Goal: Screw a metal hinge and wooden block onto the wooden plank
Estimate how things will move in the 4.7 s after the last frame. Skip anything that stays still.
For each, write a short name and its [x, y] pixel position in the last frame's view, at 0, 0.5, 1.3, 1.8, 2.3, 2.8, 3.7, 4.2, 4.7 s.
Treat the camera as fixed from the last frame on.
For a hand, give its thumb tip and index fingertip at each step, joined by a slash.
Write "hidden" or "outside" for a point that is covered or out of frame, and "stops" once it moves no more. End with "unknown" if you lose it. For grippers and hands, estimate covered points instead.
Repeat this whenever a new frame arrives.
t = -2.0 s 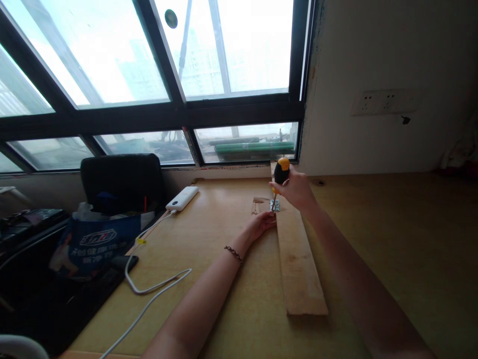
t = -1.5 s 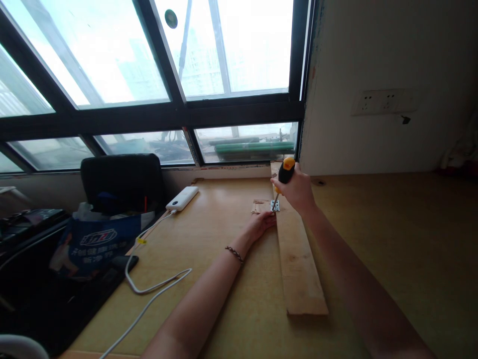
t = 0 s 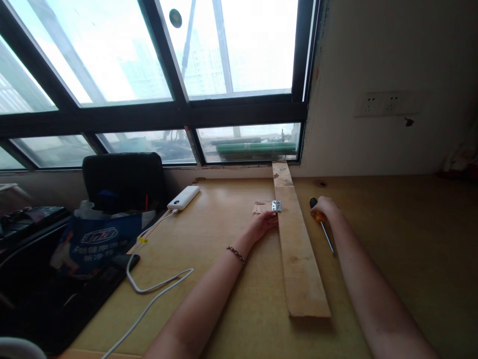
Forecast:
left hand: [274, 213]/[276, 211] [273, 213]/[276, 210] [272, 213]/[275, 208] [272, 212]/[274, 211] [266, 208]/[268, 211] [269, 213]/[265, 214] [275, 212]/[273, 206] [277, 212]/[274, 208] [273, 210]/[270, 208]
right hand: [312, 214]/[317, 210] [275, 216]/[276, 190] [273, 215]/[272, 198] stops

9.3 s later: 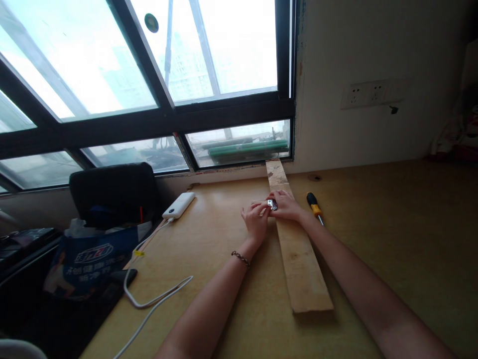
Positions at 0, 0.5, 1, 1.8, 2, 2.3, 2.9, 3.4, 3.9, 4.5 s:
left hand: [270, 208]/[271, 206] [269, 207]/[270, 205] [268, 205]/[269, 204] [230, 222]/[227, 223] [231, 225]/[227, 225] [227, 211]/[223, 213] [258, 201]/[265, 202] [268, 206]/[271, 204] stops

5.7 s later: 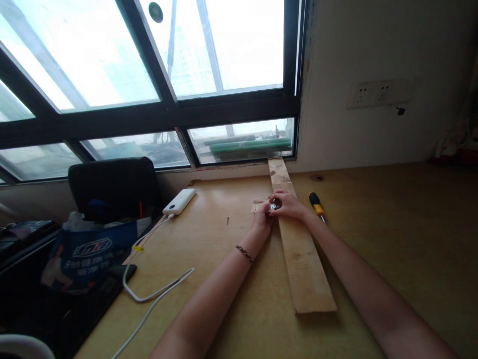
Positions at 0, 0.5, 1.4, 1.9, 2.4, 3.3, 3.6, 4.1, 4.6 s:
small wooden block: [260, 206] [264, 207] [264, 207] [262, 207] [262, 208] [262, 208] [260, 206] [216, 215] [214, 219]
small metal screw: hidden hidden [271, 196] [227, 209] [223, 221] [233, 217] stops
left hand: [270, 203]/[272, 201] [267, 199]/[264, 197] [272, 196]/[269, 195] [232, 205]/[230, 203] [227, 220]/[223, 214] [253, 206]/[247, 211] [254, 203]/[249, 207] [209, 215]/[206, 214] [217, 208]/[211, 207]

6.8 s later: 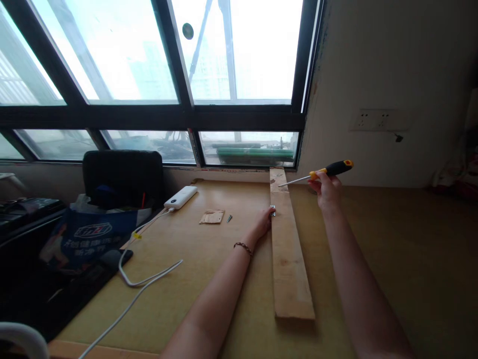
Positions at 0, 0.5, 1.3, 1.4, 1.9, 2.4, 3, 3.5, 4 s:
black and yellow screwdriver: [323, 173] [298, 182] [294, 183] [293, 183] [293, 183] [293, 184] [294, 184] [297, 182] [293, 183]
right hand: [316, 171]/[318, 172] [291, 183]/[295, 182] [284, 183]/[290, 182] [284, 183]/[290, 182] [284, 183]/[295, 176] [284, 184]/[293, 182] [284, 182]/[294, 178] [288, 178]/[297, 176] [284, 181]/[293, 180]

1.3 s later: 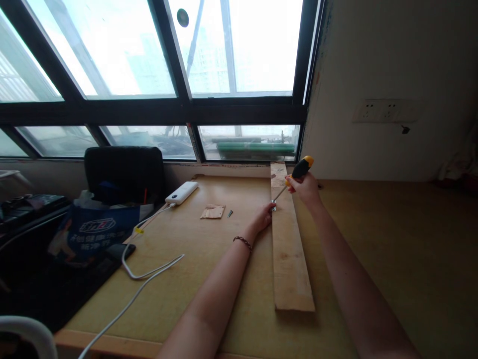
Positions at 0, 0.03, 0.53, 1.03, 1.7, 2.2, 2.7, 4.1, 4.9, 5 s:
left hand: [276, 205]/[277, 203] [276, 205]/[277, 203] [276, 205]/[279, 204] [276, 205]/[278, 204] [276, 205]/[279, 204] [275, 206]/[277, 213] stops

